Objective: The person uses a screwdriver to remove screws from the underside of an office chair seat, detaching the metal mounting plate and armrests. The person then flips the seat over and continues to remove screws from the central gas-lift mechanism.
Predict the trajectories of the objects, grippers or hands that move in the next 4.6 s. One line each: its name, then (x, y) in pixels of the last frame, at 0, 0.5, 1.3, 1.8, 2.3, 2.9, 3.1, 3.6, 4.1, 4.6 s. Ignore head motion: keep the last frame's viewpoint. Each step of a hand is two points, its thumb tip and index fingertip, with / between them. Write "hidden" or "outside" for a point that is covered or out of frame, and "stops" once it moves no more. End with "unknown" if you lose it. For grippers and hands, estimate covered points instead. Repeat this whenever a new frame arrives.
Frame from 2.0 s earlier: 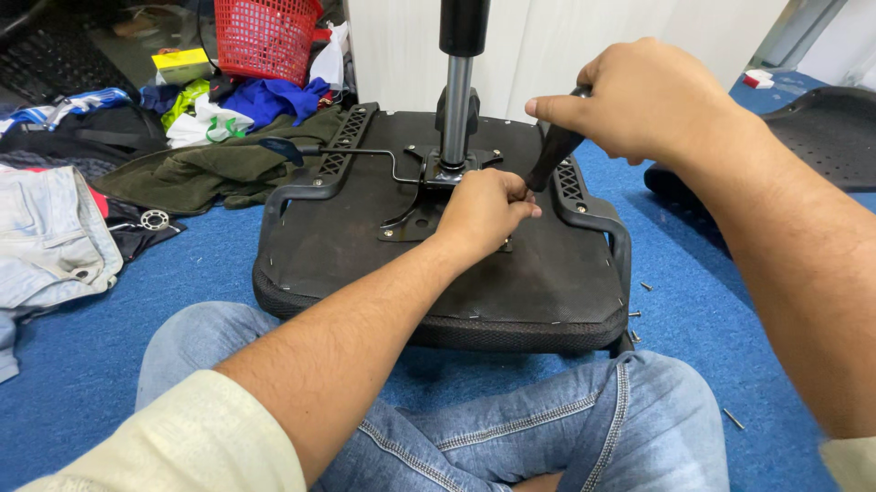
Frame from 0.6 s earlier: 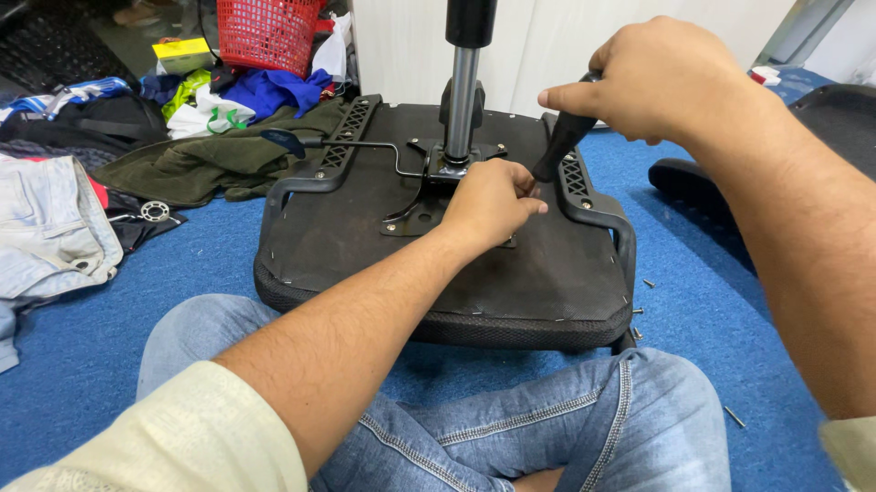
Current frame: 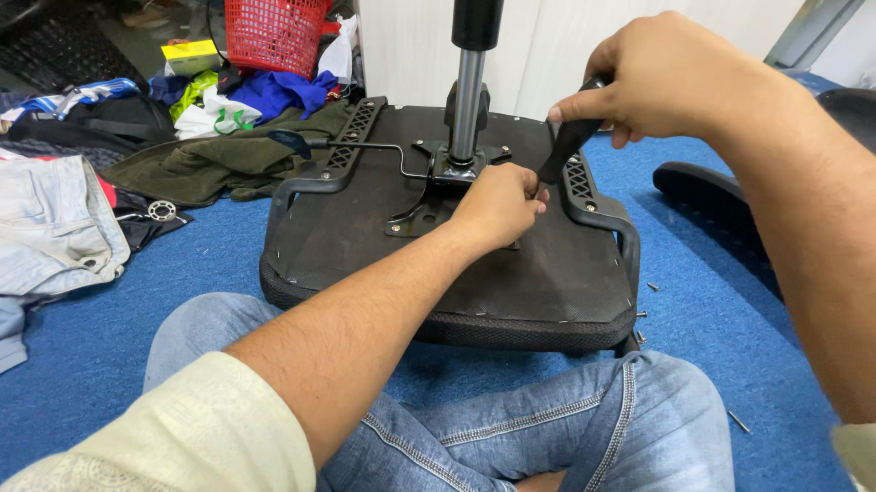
black-handled screwdriver: (564, 148) (566, 136) (568, 145) (570, 148) (581, 136) (576, 144) (578, 146) (563, 138) (551, 132) (561, 144)
left hand: (545, 204)/(542, 201) (545, 203)/(538, 202) (542, 206)/(541, 204) (542, 205)/(545, 199) (524, 227)/(528, 222) (521, 233)/(520, 224) (520, 234)/(519, 224) (515, 236)/(516, 226) (514, 235)/(515, 222) (529, 217)/(523, 201)
right hand: (558, 115)/(609, 114) (574, 130)/(578, 78) (564, 145)/(558, 89) (581, 124)/(603, 116) (619, 104)/(602, 68) (613, 121)/(586, 81) (594, 119)/(584, 90) (576, 119)/(567, 79) (557, 119)/(553, 79) (550, 107)/(596, 95)

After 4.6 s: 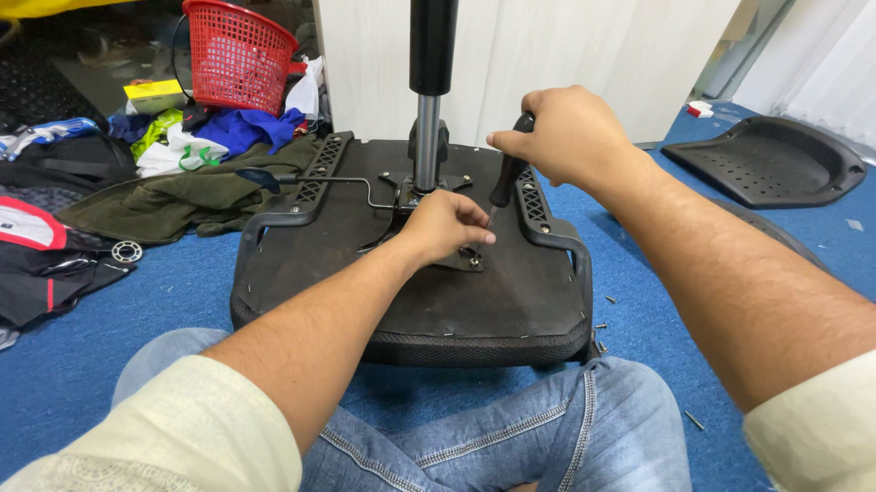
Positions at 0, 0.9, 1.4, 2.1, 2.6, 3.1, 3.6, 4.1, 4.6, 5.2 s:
left hand: (489, 241)/(482, 227) (501, 224)/(487, 220) (499, 224)/(502, 220) (504, 231)/(501, 223) (500, 225)/(495, 223) (504, 226)/(491, 222) (497, 234)/(489, 223) (495, 229)/(492, 227) stops
right hand: (496, 142)/(536, 131) (502, 128)/(551, 146) (499, 131)/(538, 144) (507, 129)/(550, 157) (512, 148)/(525, 135) (505, 143)/(526, 129) (488, 126)/(537, 140) (498, 145)/(528, 137) (514, 158)/(513, 142) (504, 155)/(512, 120)

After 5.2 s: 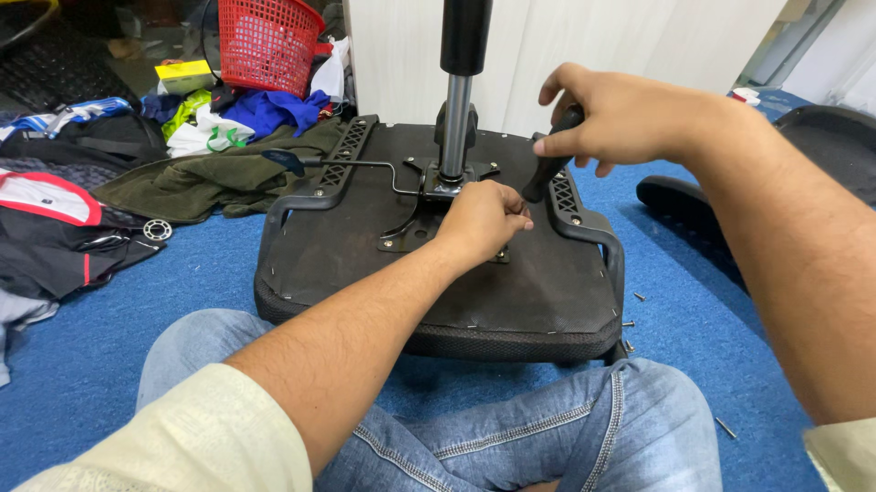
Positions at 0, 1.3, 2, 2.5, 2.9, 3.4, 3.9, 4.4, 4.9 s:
left hand: (530, 224)/(524, 221) (528, 227)/(520, 224) (521, 234)/(516, 224) (513, 235)/(513, 225) (493, 260)/(499, 249) (494, 260)/(494, 256) (495, 261)/(494, 258) (506, 247)/(507, 244) (512, 254)/(513, 246)
right hand: (539, 145)/(548, 107) (541, 125)/(600, 139) (530, 152)/(582, 145) (537, 169)/(532, 141) (536, 160)/(554, 148) (534, 162)/(518, 118) (528, 152)/(563, 114) (526, 132)/(545, 115) (544, 95)/(544, 124)

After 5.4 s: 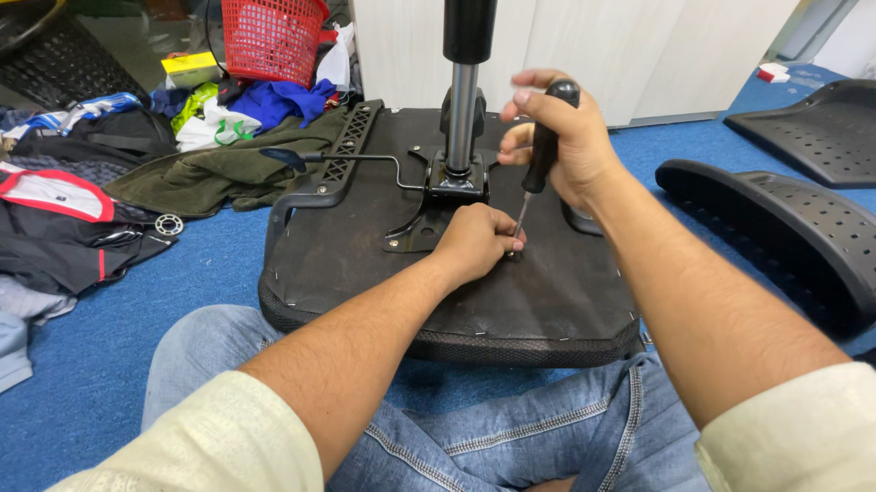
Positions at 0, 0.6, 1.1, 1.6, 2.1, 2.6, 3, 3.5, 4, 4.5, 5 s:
black-handled screwdriver: (542, 157) (553, 162) (546, 159) (549, 172) (550, 167) (558, 167) (553, 168) (556, 162) (560, 166) (531, 156) (553, 160)
left hand: (519, 244)/(520, 239) (521, 252)/(522, 242) (517, 244)/(519, 237) (520, 253)/(523, 243) (518, 244)/(519, 235) (523, 244)/(522, 236) (521, 245)/(522, 238) (520, 243)/(522, 237) (525, 254)/(521, 242) (522, 247)/(519, 241) (486, 243)/(519, 224)
right hand: (531, 101)/(530, 94) (558, 99)/(566, 121) (541, 106)/(549, 125) (546, 110)/(553, 126) (552, 117)/(554, 130) (560, 114)/(561, 128) (556, 115)/(556, 128) (561, 103)/(563, 120) (571, 94)/(574, 113) (518, 94)/(516, 91) (561, 88)/(563, 114)

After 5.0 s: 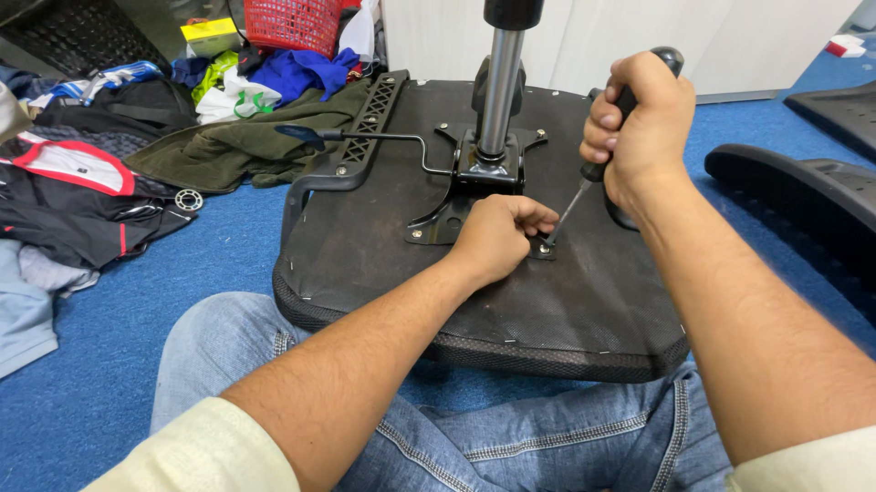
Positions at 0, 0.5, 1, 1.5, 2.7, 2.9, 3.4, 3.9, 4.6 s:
black-handled screwdriver: (605, 148) (598, 150) (722, 202) (724, 285) (609, 346) (616, 324) (619, 264) (603, 259) (516, 340)
black office chair seat with armrests: (478, 228) (478, 228) (478, 228) (494, 234) (435, 218) (432, 219) (434, 220) (423, 219) (446, 199)
small silver screw: (545, 249) (551, 250) (548, 252) (432, 255) stops
left hand: (519, 235)/(556, 216) (539, 244)/(556, 228) (545, 272)/(543, 259) (409, 308)/(286, 285) (273, 186)/(260, 162) (282, 198)/(274, 173) (521, 354)/(530, 397) (386, 307)/(396, 321) (280, 195)/(289, 204)
right hand: (622, 64)/(621, 94) (602, 70)/(611, 95) (699, 131)/(703, 135) (668, 205)/(678, 242) (560, 273)/(542, 302) (580, 252)/(570, 288) (621, 186)/(598, 219) (612, 188)/(596, 203) (568, 269)/(554, 281)

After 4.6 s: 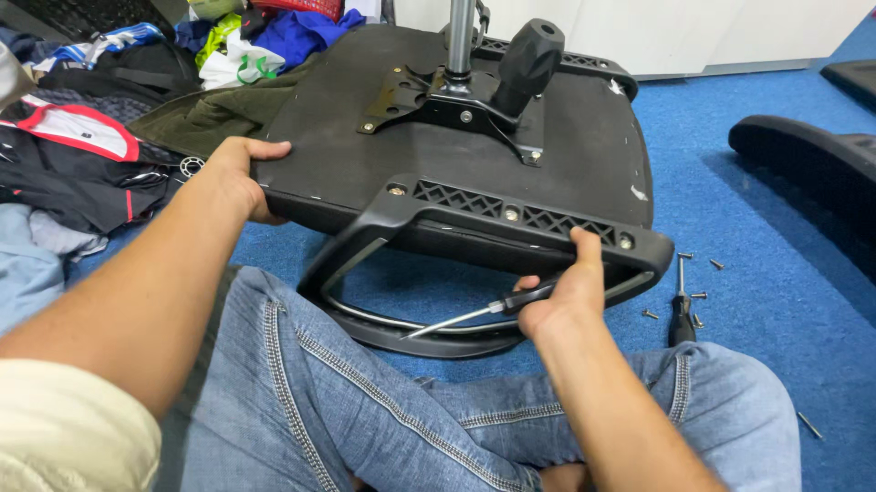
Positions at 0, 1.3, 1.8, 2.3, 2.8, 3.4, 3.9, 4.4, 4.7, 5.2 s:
black-handled screwdriver: (520, 298) (643, 294) (519, 360) (585, 382) (556, 217) (552, 238) (557, 241) stops
black office chair seat with armrests: (454, 153) (435, 147) (433, 161) stops
small silver screw: (535, 154) (535, 154) (535, 154) (535, 154) (535, 154) (449, 180) (452, 177) stops
left hand: (286, 145)/(297, 156) (374, 189)/(398, 207) (282, 154)/(325, 167) (287, 158)/(317, 163) (305, 160)/(234, 127) (452, 187)/(447, 179) (466, 172)/(440, 179) (449, 189)/(458, 173) (456, 186)/(449, 173) (457, 157)/(440, 164)
right hand: (578, 224)/(563, 238) (605, 205)/(598, 235) (499, 251)/(498, 290) (496, 284)/(506, 311) (500, 190)/(515, 196) (483, 188)/(501, 197) (485, 185)/(503, 197) (483, 188)/(502, 200) (484, 187)/(505, 198) (490, 183)/(505, 200)

